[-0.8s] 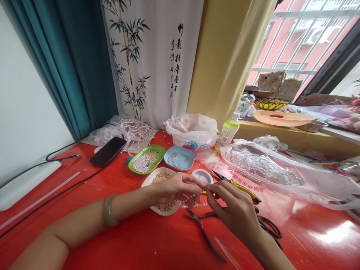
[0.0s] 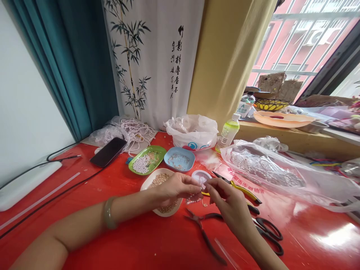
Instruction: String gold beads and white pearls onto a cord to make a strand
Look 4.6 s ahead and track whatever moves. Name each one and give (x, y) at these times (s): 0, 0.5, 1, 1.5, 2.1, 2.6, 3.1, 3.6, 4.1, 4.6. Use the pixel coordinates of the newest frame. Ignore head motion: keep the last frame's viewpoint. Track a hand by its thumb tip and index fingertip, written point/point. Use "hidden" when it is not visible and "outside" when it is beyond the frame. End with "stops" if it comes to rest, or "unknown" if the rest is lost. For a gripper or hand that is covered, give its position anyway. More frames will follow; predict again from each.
white pearl strand: (195, 198) (190, 194) (187, 197) (187, 197) (185, 200) (181, 194) (184, 200) stops
left hand: (203, 190)/(204, 193) (201, 181)/(197, 180) (200, 180)/(197, 181) (200, 180)/(197, 178) (200, 182)/(195, 177) (200, 178)/(197, 177) (198, 184)/(200, 183) (195, 190)/(202, 189) (198, 188)/(197, 191) (195, 190)/(198, 189)
right hand: (206, 186)/(204, 191) (193, 190)/(194, 193) (192, 195)/(193, 198) (195, 195)/(195, 203) (192, 198)/(193, 207) (205, 195)/(198, 184) (205, 183)/(204, 190) (208, 182)/(206, 189) (206, 182)/(205, 190) (205, 185)/(203, 192)

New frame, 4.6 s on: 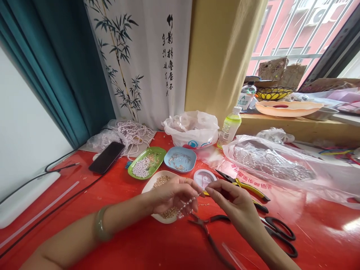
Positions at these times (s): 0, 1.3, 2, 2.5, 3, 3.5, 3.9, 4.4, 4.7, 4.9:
white pearl strand: (186, 205) (182, 209) (183, 210) (181, 206) (185, 197) (185, 201) (188, 203) stops
yellow-handled needle tool: (206, 193) (206, 193) (206, 193) (206, 193) (205, 188) (205, 187) (203, 191) (200, 190) (199, 190) (198, 193)
left hand: (197, 195)/(201, 193) (198, 194)/(198, 194) (197, 194)/(193, 196) (194, 182)/(194, 183) (192, 176)/(195, 175) (195, 181)/(196, 179) (198, 187)/(198, 183) (198, 186)/(198, 184) (199, 188)/(197, 186) (199, 189)/(197, 188)
right hand: (207, 188)/(206, 196) (206, 187)/(206, 196) (206, 189)/(206, 197) (210, 182)/(208, 185) (204, 187)/(205, 190) (209, 189)/(203, 185) (208, 193)/(202, 190) (208, 192)/(202, 188) (206, 194)/(202, 195) (204, 195)/(202, 201)

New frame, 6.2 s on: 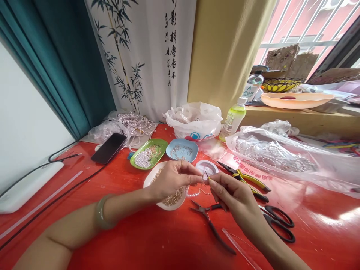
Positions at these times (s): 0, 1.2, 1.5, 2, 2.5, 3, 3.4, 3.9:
yellow-handled needle tool: (209, 178) (209, 178) (208, 178) (206, 179) (206, 183) (203, 183) (204, 182) (215, 186)
left hand: (204, 180)/(202, 177) (193, 162)/(206, 172) (202, 176)/(205, 175) (202, 178)/(204, 176) (202, 178)/(203, 178) (203, 178)/(200, 180) (201, 183)/(200, 183) (199, 175)/(197, 175)
right hand: (210, 180)/(210, 192) (211, 180)/(210, 189) (209, 181)/(206, 187) (207, 181)/(205, 187) (208, 185)/(207, 192) (204, 186)/(207, 195) (206, 184)/(209, 194) (209, 184)/(209, 188)

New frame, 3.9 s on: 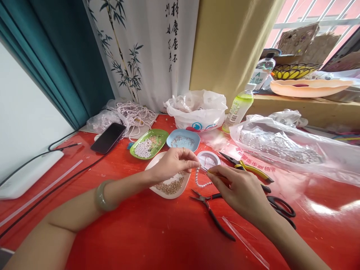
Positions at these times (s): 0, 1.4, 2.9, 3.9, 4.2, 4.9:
yellow-handled needle tool: (217, 175) (208, 174) stops

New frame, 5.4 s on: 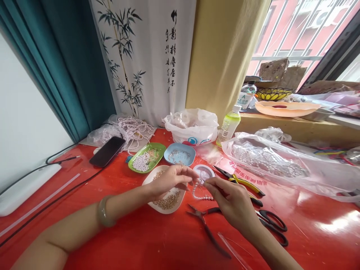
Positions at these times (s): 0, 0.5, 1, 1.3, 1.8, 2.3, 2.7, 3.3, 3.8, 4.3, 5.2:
white pearl strand: (196, 194) (200, 201) (193, 198) (193, 199) (194, 200) (193, 200) (193, 200) (197, 197) (200, 196) (211, 213) (198, 200)
left hand: (194, 180)/(199, 178) (201, 194)/(202, 188) (198, 182)/(199, 176) (198, 182)/(197, 178) (199, 183)/(198, 180) (200, 184)/(199, 181) (199, 185)/(198, 182) (201, 188)/(199, 181) (204, 184)/(208, 179) (214, 197)/(217, 195) (204, 185)/(212, 185)
right hand: (207, 183)/(205, 191) (206, 183)/(205, 193) (207, 181)/(205, 187) (207, 183)/(211, 193) (205, 183)/(208, 193) (205, 182)/(207, 193) (204, 183)/(206, 192) (205, 183)/(207, 192) (207, 185)/(212, 193) (213, 200)/(210, 204) (205, 187)/(210, 195)

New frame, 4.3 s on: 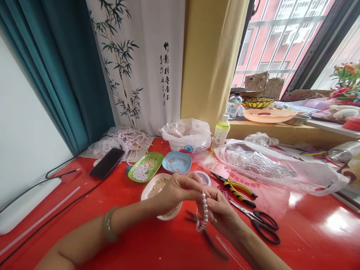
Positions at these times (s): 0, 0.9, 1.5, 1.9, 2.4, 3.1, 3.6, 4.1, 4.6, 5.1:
white pearl strand: (205, 212) (194, 202) (196, 196) (193, 200) (192, 200) (197, 207) (202, 212) (196, 199) (193, 196) (190, 190)
black-handled pliers: (205, 232) (205, 232) (205, 232) (205, 232) (205, 232) (205, 232) (205, 232) (205, 232) (202, 230) (211, 221)
left hand: (206, 197)/(209, 195) (197, 188)/(205, 187) (197, 185)/(197, 183) (194, 185)/(199, 181) (195, 186)/(199, 182) (201, 195)/(207, 193) (207, 200)/(210, 203) (196, 182)/(199, 190) (192, 179)/(195, 187) (189, 174)/(190, 180)
right hand: (205, 200)/(204, 206) (199, 190)/(204, 197) (201, 187)/(205, 196) (202, 187)/(205, 195) (201, 186)/(206, 195) (202, 195)/(206, 203) (197, 202)/(194, 208) (206, 224)/(205, 205) (208, 237)/(202, 224) (214, 225)/(209, 219)

